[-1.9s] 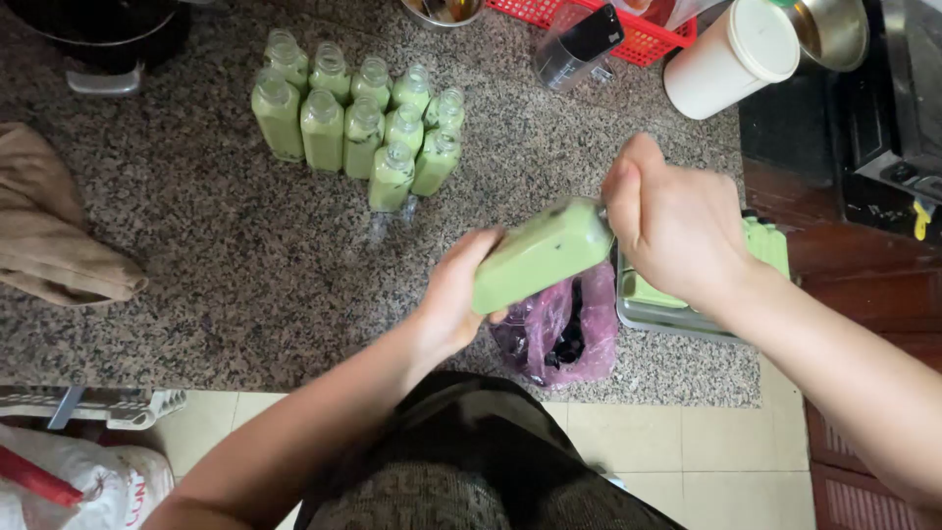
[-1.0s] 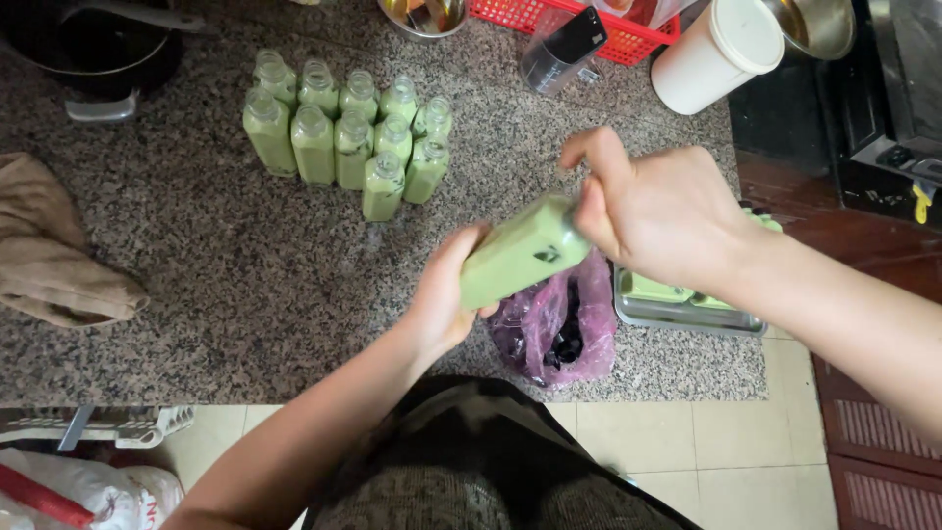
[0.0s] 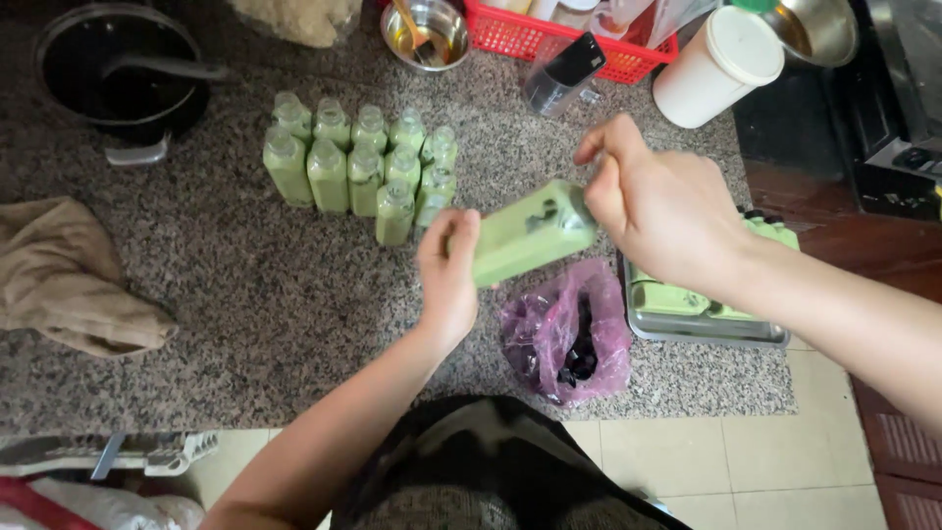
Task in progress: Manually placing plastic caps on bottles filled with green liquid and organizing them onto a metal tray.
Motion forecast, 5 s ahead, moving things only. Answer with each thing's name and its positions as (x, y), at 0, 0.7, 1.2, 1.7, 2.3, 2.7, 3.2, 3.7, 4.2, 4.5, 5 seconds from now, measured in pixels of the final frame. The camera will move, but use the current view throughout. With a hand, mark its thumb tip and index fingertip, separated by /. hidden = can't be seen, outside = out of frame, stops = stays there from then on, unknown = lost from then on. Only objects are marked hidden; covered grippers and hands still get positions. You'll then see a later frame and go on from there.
bottle of green drink: (533, 236) (532, 278) (539, 259) (542, 325) (532, 295) (557, 259) (536, 266) (600, 282) (731, 277) (707, 237) (692, 227)
black bottle cap: (591, 268) (616, 237) (623, 265) (631, 294) (589, 242) (567, 216) (544, 188) (592, 211) (724, 235) (695, 199) (680, 189)
left hand: (474, 210)/(480, 220) (498, 259)/(532, 279) (502, 236)/(528, 242) (584, 342)/(622, 274) (610, 310)/(598, 267) (621, 262)/(591, 226) (598, 219)/(573, 210) (649, 213)/(584, 218) (668, 278)/(645, 269) (693, 294)/(671, 285) (669, 313)/(645, 304)
right hand: (596, 168)/(587, 157) (586, 254)/(617, 198) (613, 181)/(636, 206) (603, 286)/(606, 263) (601, 231)/(627, 241) (597, 193)/(624, 226) (616, 212)/(573, 255) (604, 297)/(621, 281) (745, 303)/(767, 290) (719, 263)/(743, 244) (690, 248)/(729, 225)

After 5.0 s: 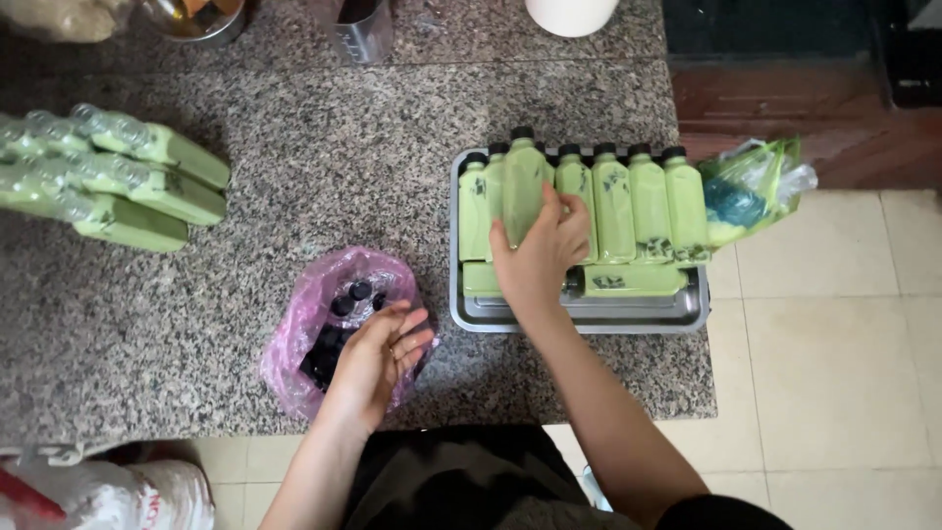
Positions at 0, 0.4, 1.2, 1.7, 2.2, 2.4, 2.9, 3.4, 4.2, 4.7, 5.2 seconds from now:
bottle of green drink: (130, 222) (130, 222) (108, 208) (136, 200) (162, 263) (169, 266) (167, 265) (167, 271) (33, 292) outside outside
black bottle cap: hidden hidden hidden hidden hidden hidden hidden hidden (29, 282) outside outside
pink plastic bag of caps: (344, 333) (344, 333) (344, 333) (303, 298) (226, 309) (209, 347) stops
left hand: (398, 319)/(406, 303) (282, 299)/(317, 283) (120, 240)/(103, 215) (160, 209)/(121, 189) (182, 283)/(160, 244) (192, 286)/(171, 244) (189, 289)/(171, 243) (183, 295)/(173, 244) (38, 333)/(19, 256) outside outside
right hand: (491, 221)/(543, 182) (371, 269)/(368, 260) (269, 309)/(255, 305) (335, 324)/(338, 316) (226, 327)/(234, 286) (254, 315)/(249, 289) (325, 304)/(320, 277) (349, 304)/(356, 273) (25, 320)/(20, 255) outside outside

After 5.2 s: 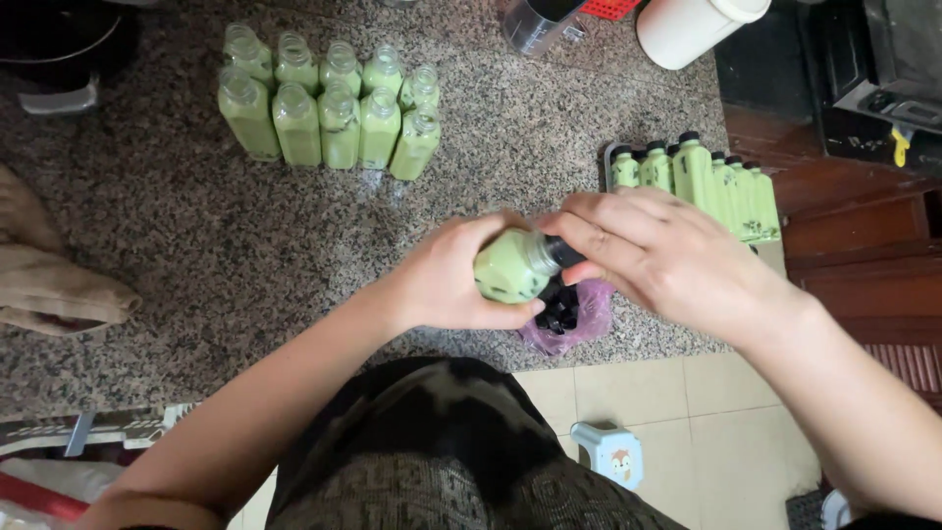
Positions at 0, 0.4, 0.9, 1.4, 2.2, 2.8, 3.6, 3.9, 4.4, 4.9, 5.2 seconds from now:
bottle of green drink: (511, 268) (515, 285) (504, 312) (530, 282) (526, 311) (524, 293) (566, 205) (561, 188) (562, 219) (701, 228) (762, 190)
black bottle cap: (564, 249) (576, 264) (574, 272) (592, 248) (610, 258) (595, 245) (590, 174) (589, 156) (547, 144) (712, 168) (773, 141)
left hand: (528, 311)/(532, 244) (531, 332)/(539, 281) (523, 346)/(559, 303) (562, 323)/(568, 274) (565, 326)/(603, 289) (558, 313)/(596, 281) (600, 231)/(590, 186) (605, 210)/(580, 170) (605, 176)/(577, 158) (614, 227)/(595, 217) (641, 237)/(624, 227)
right hand: (573, 272)/(545, 215) (583, 297)/(552, 227) (601, 286)/(564, 239) (573, 271)/(626, 221) (589, 283)/(614, 222) (598, 301)/(582, 206) (588, 159)/(625, 188) (590, 106)/(598, 176) (539, 266)/(580, 224) (683, 252)/(704, 245) (753, 204)/(771, 200)

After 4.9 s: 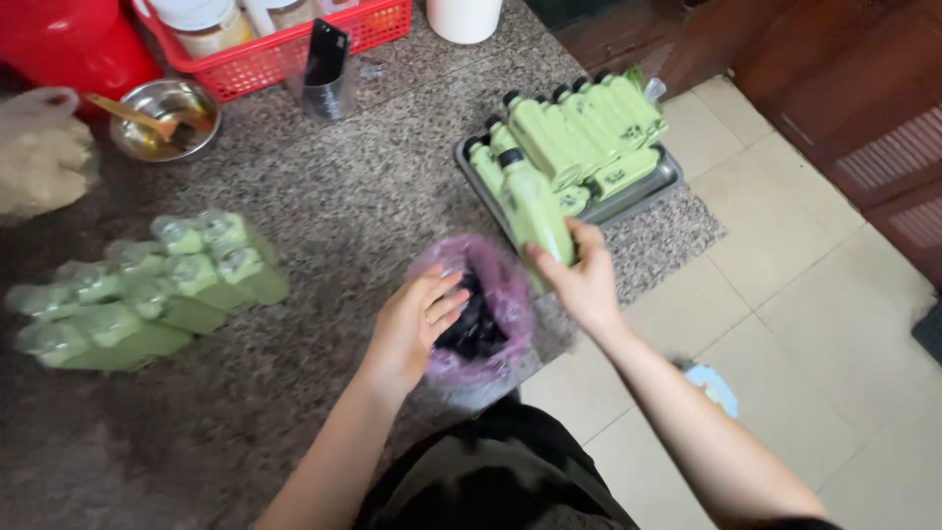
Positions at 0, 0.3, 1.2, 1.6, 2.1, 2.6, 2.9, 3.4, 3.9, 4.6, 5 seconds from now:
bottle of green drink: (536, 215) (603, 125) (574, 126) (561, 128) stops
bottle of green drink: (74, 347) (74, 347) (74, 347) (74, 347) (74, 347) (74, 347) (6, 384) (40, 389) (175, 456) (175, 463) (181, 466)
black bottle cap: (509, 158) (581, 79) (542, 94) (527, 94) stops
black bottle cap: hidden hidden hidden hidden hidden (445, 298) (376, 325) (209, 391) (155, 437) (172, 455) (146, 467)
left hand: (437, 278)/(437, 266) (488, 258)/(481, 250) (558, 158)/(530, 154) (532, 174)/(519, 161) (341, 314)/(333, 287) (211, 399)/(203, 375) (96, 389)/(18, 369) (107, 376)/(50, 353) (229, 466)/(204, 409) (233, 464)/(198, 432) (240, 464)/(205, 435)
right hand: (530, 249)/(556, 224) (597, 147)/(618, 128) (580, 133)/(582, 123) (614, 124)/(616, 110) (453, 306)/(428, 297) (426, 308)/(444, 291) (333, 327)/(342, 339) (198, 381)/(213, 378) (151, 447)/(141, 416) (184, 455)/(164, 435) (222, 435)/(228, 426)

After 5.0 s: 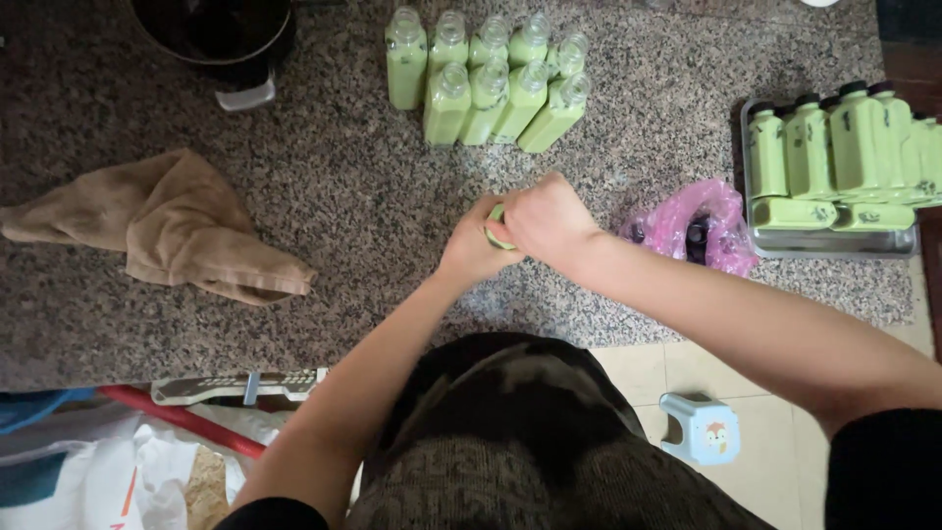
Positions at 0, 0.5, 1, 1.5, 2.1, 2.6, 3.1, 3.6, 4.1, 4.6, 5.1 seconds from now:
bottle of green drink: (500, 228) (513, 228) (567, 238) (576, 174) (584, 186) (724, 190) outside (936, 108) stops
black bottle cap: (515, 214) (532, 212) hidden hidden (618, 118) (710, 111) outside (931, 56) stops
left hand: (523, 253)/(511, 214) (531, 259)/(528, 213) (596, 277)/(606, 228) (603, 197)/(596, 148) (647, 174)/(617, 135) (782, 137)/(700, 119) (755, 202)/(737, 192) (793, 217)/(773, 208) (775, 208)/(747, 196) (696, 191)/(681, 184) (635, 206)/(615, 196)
right hand: (514, 221)/(524, 217) (532, 220)/(525, 172) (584, 210)/(609, 199) (602, 110)/(631, 167) (697, 83)/(652, 182) (683, 228)/(704, 211) outside (927, 116)/(930, 120) outside (745, 241)/(732, 239) (664, 242)/(654, 223)

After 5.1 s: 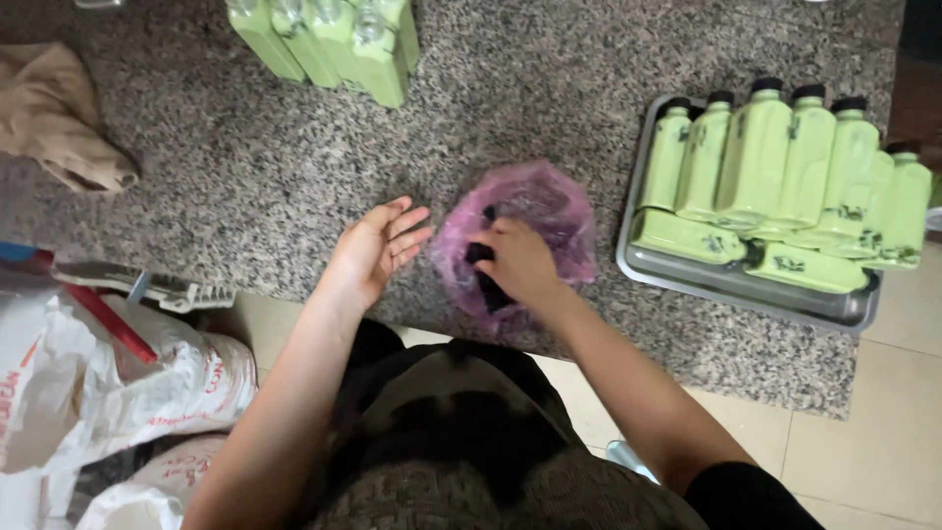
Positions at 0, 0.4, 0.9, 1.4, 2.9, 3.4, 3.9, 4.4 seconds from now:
bottle of green drink: (268, 41) (268, 41) (268, 41) (278, 45) (206, 141) (90, 129) (96, 134) (119, 123)
black bottle cap: hidden (460, 220) (261, 196) (305, 195) (219, 122) (89, 110) (98, 115) (128, 84)
left hand: (395, 210)/(406, 201) (319, 171)/(348, 179) (263, 184)/(299, 191) (304, 88)/(270, 34) (249, 190)/(247, 125) (157, 183)/(144, 110) (155, 188)/(152, 114) (159, 169)/(196, 115)
right hand: (480, 265)/(475, 244) (441, 242)/(468, 212) (222, 201)/(234, 159) (287, 182)/(298, 198) (197, 139)/(231, 94) (100, 142)/(80, 71) (82, 106)/(120, 93) (101, 82)/(156, 81)

